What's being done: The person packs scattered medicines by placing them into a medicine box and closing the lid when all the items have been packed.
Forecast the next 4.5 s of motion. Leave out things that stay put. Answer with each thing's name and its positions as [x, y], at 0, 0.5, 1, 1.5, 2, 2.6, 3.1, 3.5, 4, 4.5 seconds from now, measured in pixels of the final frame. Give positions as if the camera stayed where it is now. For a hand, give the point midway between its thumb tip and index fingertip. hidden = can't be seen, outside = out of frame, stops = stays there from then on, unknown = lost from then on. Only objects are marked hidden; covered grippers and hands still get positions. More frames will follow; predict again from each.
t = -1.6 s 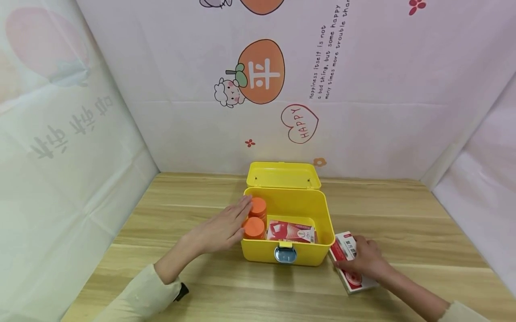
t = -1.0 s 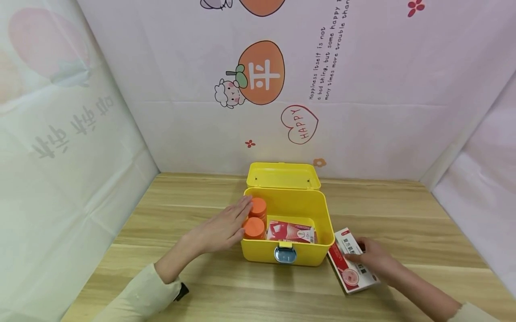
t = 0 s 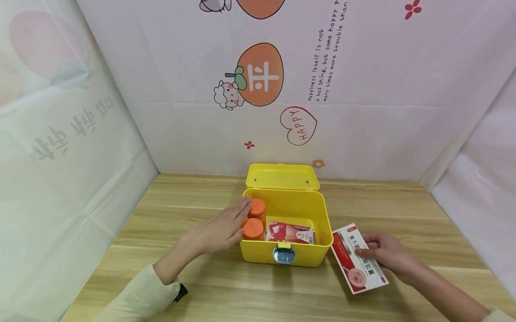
red and white medicine carton: [358, 259] [362, 255] [364, 252] [365, 247] [362, 242] [354, 234] [347, 228] [339, 225] [330, 221] [320, 214]
right hand: [362, 248] [368, 244] [370, 240] [372, 234] [366, 227] [355, 219] [348, 214] [339, 211] [330, 209] [320, 204]

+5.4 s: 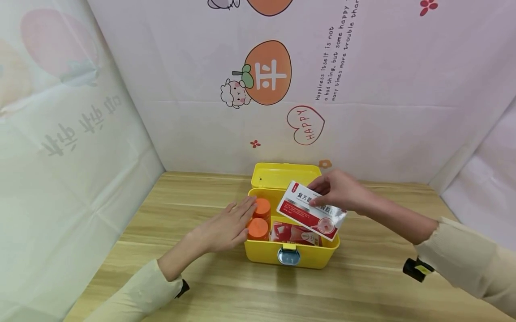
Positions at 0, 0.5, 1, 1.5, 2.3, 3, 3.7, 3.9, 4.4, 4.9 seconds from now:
red and white medicine carton: [310, 211] [307, 218] [303, 225] [299, 228] [298, 233] stops
right hand: [312, 198] [307, 207] [300, 216] [296, 219] [298, 230] [309, 210] [335, 183] [336, 182] [327, 184] [326, 184]

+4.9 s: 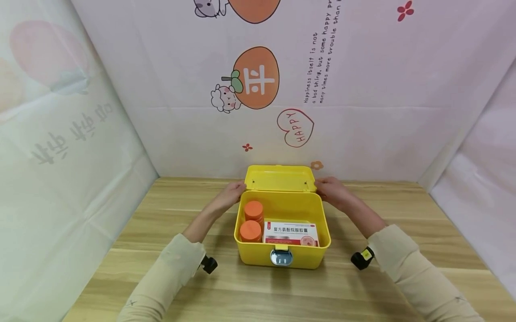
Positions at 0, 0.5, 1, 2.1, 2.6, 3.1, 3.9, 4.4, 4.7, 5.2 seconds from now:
yellow medicine box lid: [280, 178] [280, 177] [280, 173] [280, 165] [281, 163] stops
left hand: [256, 186] [257, 186] [256, 181] [255, 173] [252, 173] [250, 172] [251, 171] [249, 173] stops
right hand: [316, 185] [316, 184] [316, 181] [320, 174] [320, 172] [322, 172] [323, 171] [324, 172] stops

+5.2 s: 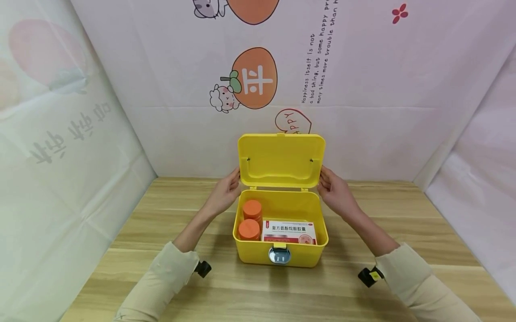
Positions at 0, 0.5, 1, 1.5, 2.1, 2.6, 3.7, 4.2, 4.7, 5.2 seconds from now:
yellow medicine box lid: [281, 161] [281, 162] [282, 163] [282, 166] [282, 171] [283, 177] [282, 194] [283, 201] [282, 206] [281, 211]
left hand: [246, 176] [245, 178] [244, 180] [243, 182] [242, 186] [241, 188] [241, 195] [239, 198] [239, 202] [240, 205]
right hand: [323, 175] [323, 176] [324, 177] [325, 181] [328, 188] [330, 196] [331, 210] [333, 213] [334, 216] [333, 220]

